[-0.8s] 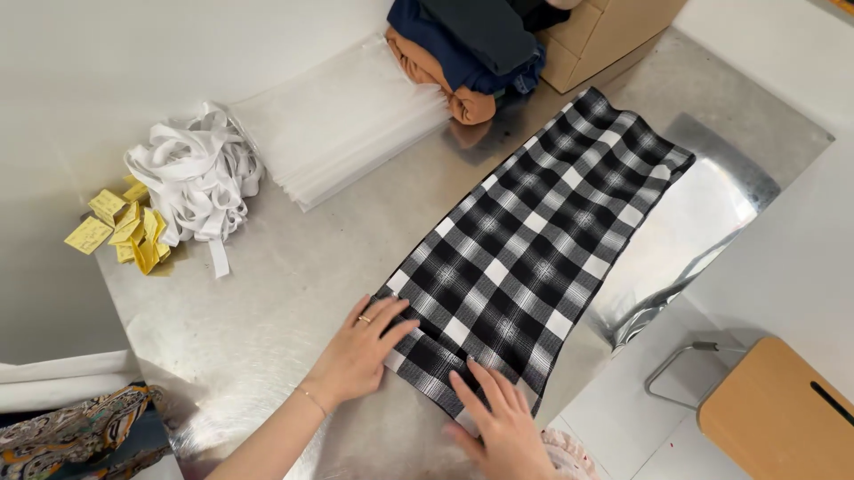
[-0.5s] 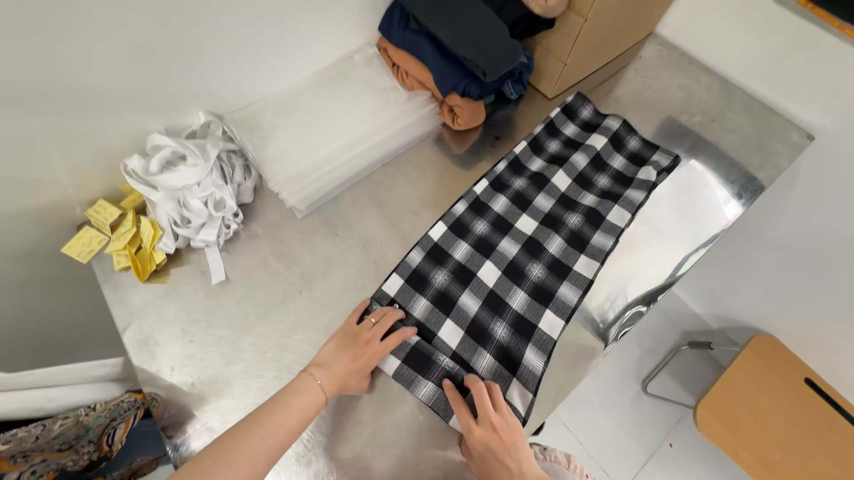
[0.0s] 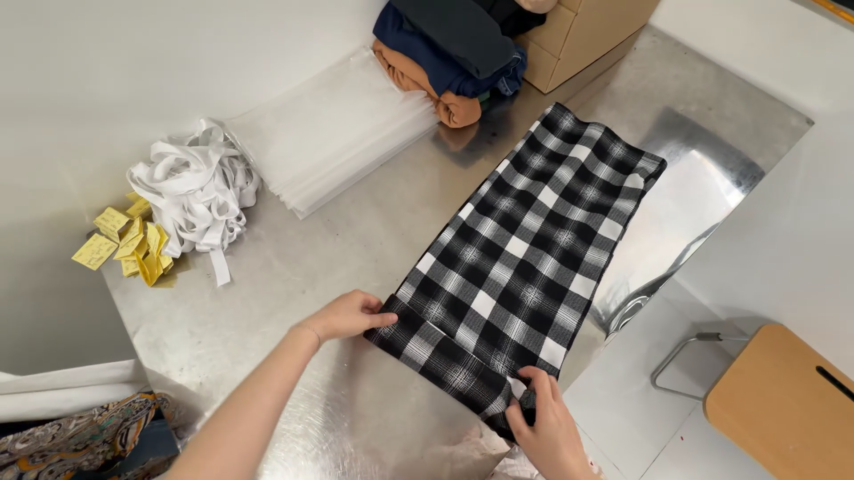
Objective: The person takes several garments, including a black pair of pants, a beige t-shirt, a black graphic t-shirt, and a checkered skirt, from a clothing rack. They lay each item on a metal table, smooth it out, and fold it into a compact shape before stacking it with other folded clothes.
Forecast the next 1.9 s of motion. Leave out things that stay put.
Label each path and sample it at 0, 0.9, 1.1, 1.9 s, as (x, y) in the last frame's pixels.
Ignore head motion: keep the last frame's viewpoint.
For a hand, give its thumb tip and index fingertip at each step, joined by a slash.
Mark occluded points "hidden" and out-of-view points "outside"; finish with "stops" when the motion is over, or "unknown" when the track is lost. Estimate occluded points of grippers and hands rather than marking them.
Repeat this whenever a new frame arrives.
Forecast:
left hand: (398, 319)/(374, 326) (423, 357)/(422, 338) (430, 321)/(403, 329) (461, 334)/(446, 301)
right hand: (517, 402)/(516, 374) (521, 381)/(511, 366) (514, 386)/(536, 362) (516, 384)/(500, 340)

